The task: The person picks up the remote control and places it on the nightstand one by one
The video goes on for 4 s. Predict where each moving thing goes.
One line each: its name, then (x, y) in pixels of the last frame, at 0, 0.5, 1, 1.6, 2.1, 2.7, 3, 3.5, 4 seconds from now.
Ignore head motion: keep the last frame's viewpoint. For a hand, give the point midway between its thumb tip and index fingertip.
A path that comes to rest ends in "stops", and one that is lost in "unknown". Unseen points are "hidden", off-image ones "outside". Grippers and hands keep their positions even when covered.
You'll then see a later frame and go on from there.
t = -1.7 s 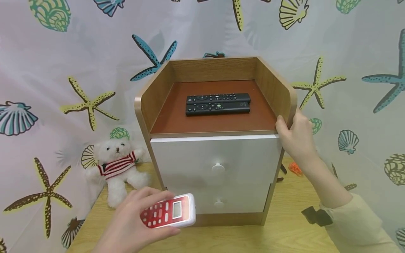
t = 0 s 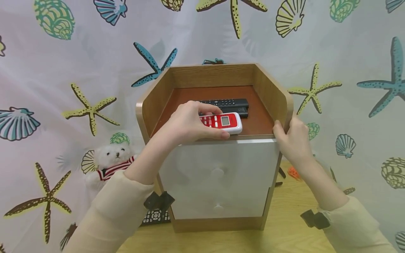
red and white remote control: (212, 124) (213, 124) (213, 121) (212, 116) stops
left hand: (212, 124) (212, 123) (213, 120) (213, 116) (212, 113) (175, 128) (137, 160) (109, 168) (115, 181)

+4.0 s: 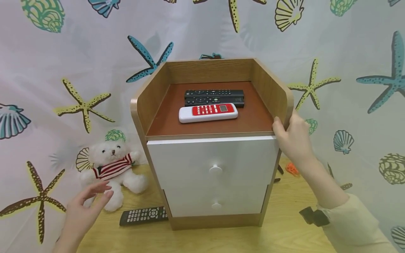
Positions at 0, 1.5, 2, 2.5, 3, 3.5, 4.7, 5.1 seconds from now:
black remote with white and colored buttons: (145, 216) (146, 215) (145, 219) (144, 221) (144, 221) (144, 221) (142, 223) (139, 227)
left hand: (110, 180) (148, 202) (149, 206) (150, 210) (151, 210) (150, 210) (146, 214) (142, 216)

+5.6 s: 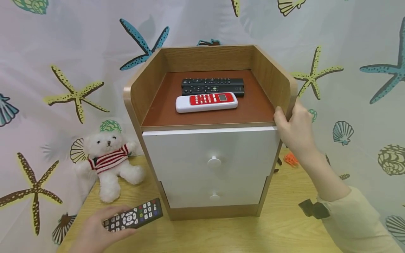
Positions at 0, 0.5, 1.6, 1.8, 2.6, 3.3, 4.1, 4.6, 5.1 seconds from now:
black remote with white and colored buttons: (128, 219) (131, 213) (167, 186) (178, 180) (208, 129) (213, 110) stops
left hand: (132, 208) (135, 203) (165, 183) (174, 178) (200, 133) (205, 114) stops

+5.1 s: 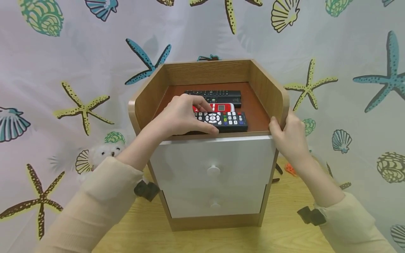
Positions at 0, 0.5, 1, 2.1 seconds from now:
left hand: (202, 123) (202, 118) (201, 115) (196, 102)

